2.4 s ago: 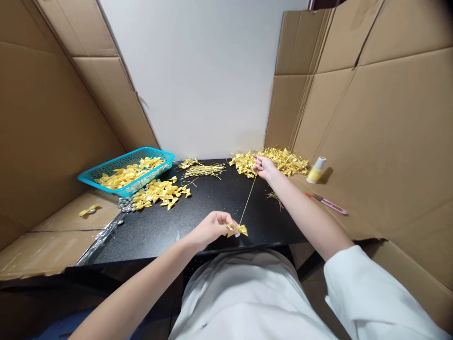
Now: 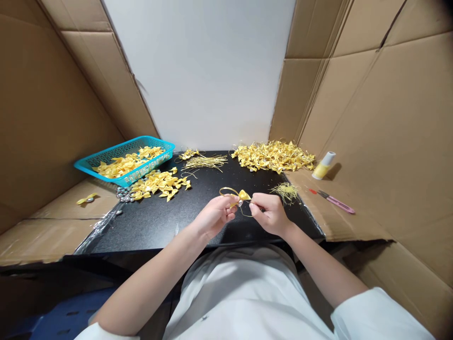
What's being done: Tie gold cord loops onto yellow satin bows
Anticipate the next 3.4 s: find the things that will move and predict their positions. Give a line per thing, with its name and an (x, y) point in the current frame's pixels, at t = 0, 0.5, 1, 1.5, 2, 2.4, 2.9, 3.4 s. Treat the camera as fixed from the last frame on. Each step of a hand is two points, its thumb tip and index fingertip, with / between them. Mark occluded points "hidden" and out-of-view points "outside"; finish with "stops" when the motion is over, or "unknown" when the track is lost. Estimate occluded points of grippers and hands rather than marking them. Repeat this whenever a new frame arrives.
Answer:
right hand: (252, 204)/(261, 215) (253, 205)/(263, 215) (256, 206)/(268, 212) (255, 206)/(267, 214) (251, 206)/(261, 216) (253, 206)/(264, 216) (251, 205)/(266, 211) (245, 201)/(248, 210)

